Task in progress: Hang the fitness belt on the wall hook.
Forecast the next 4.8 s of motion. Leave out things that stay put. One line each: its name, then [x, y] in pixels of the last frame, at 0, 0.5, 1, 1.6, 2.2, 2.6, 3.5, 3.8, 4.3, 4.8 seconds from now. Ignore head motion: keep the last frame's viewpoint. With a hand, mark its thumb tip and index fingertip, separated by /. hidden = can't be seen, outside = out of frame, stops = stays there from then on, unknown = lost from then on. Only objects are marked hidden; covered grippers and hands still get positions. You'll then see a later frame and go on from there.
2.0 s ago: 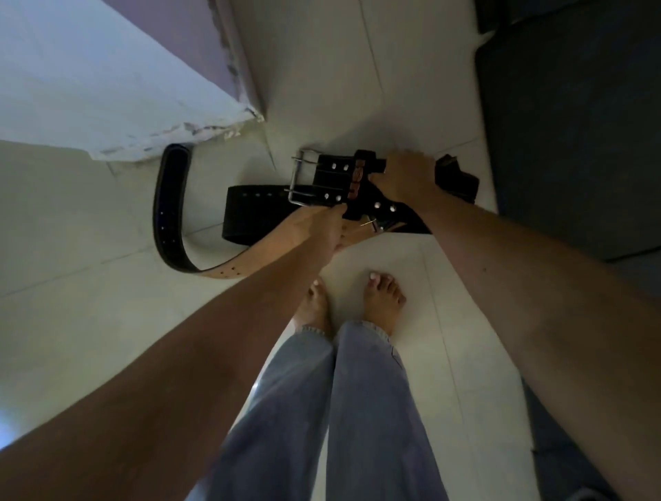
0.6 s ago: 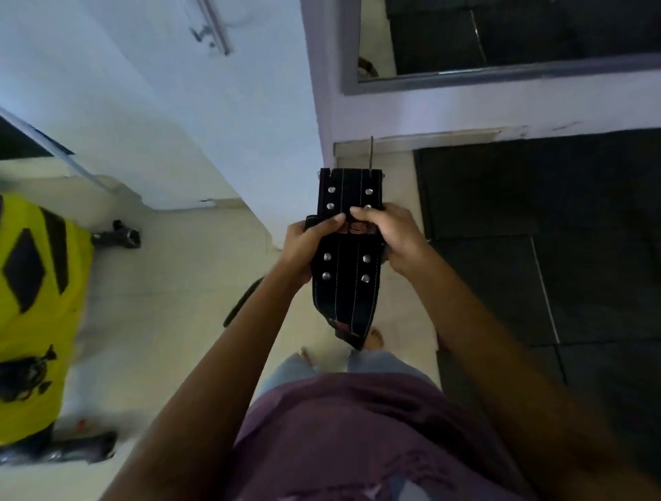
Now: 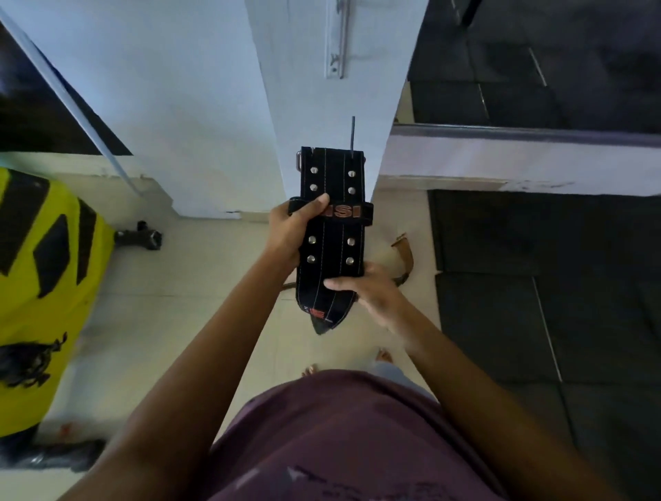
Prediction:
black USI weightlifting belt: [328, 269] [321, 273] [345, 273] [373, 261] [364, 297] [374, 299] [361, 225] [369, 28] outside outside
left hand: [328, 202]/[326, 210] [327, 205]/[323, 211] [335, 205]/[332, 210] [370, 291]/[367, 273] [356, 201]/[348, 191] [365, 304]/[362, 289] [339, 54]/[336, 60] outside unknown
right hand: [323, 288]/[324, 269] [338, 194]/[335, 194] [352, 203]/[348, 205] [385, 194]/[381, 198] [378, 228]/[378, 226] [384, 226]/[384, 225] [397, 47]/[384, 53] outside unknown

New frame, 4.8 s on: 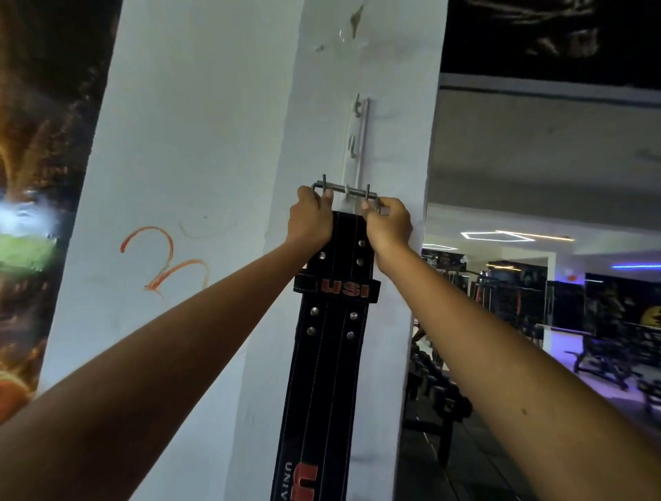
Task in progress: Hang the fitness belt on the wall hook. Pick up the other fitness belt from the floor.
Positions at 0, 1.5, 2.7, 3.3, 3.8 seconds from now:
black USI weightlifting belt: [325, 382] outside stops
left hand: [327, 188]/[319, 203] outside outside outside outside
right hand: [366, 200]/[372, 202] outside outside outside outside

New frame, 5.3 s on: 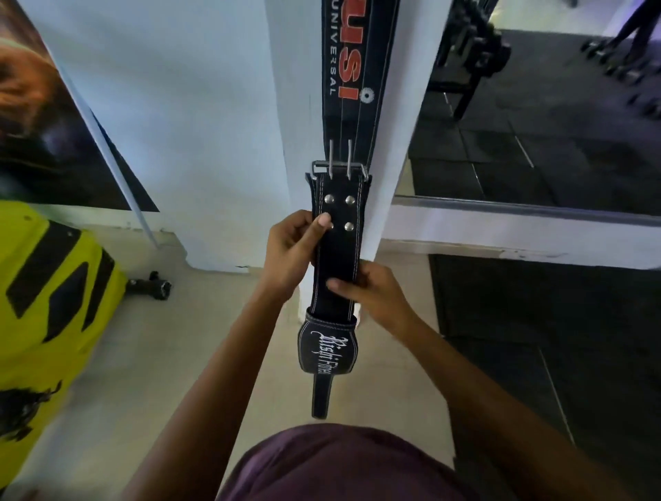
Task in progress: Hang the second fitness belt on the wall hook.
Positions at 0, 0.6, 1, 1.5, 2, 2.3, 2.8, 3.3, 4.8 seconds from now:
black and tan Rishi Fitness belt: [328, 336] [326, 324] [312, 324] [325, 349] [352, 345] [344, 336] [337, 240] outside outside
left hand: [327, 214]/[320, 239] [305, 215]/[303, 239] [324, 272]/[322, 258] [287, 209]/[288, 217] [350, 320]/[348, 317] [344, 221]/[326, 193] outside unknown
right hand: [331, 280]/[331, 271] [317, 307]/[319, 290] [322, 219]/[320, 222] [324, 255]/[315, 250] [364, 242]/[361, 240] [351, 242]/[386, 192] [366, 9]/outside unknown

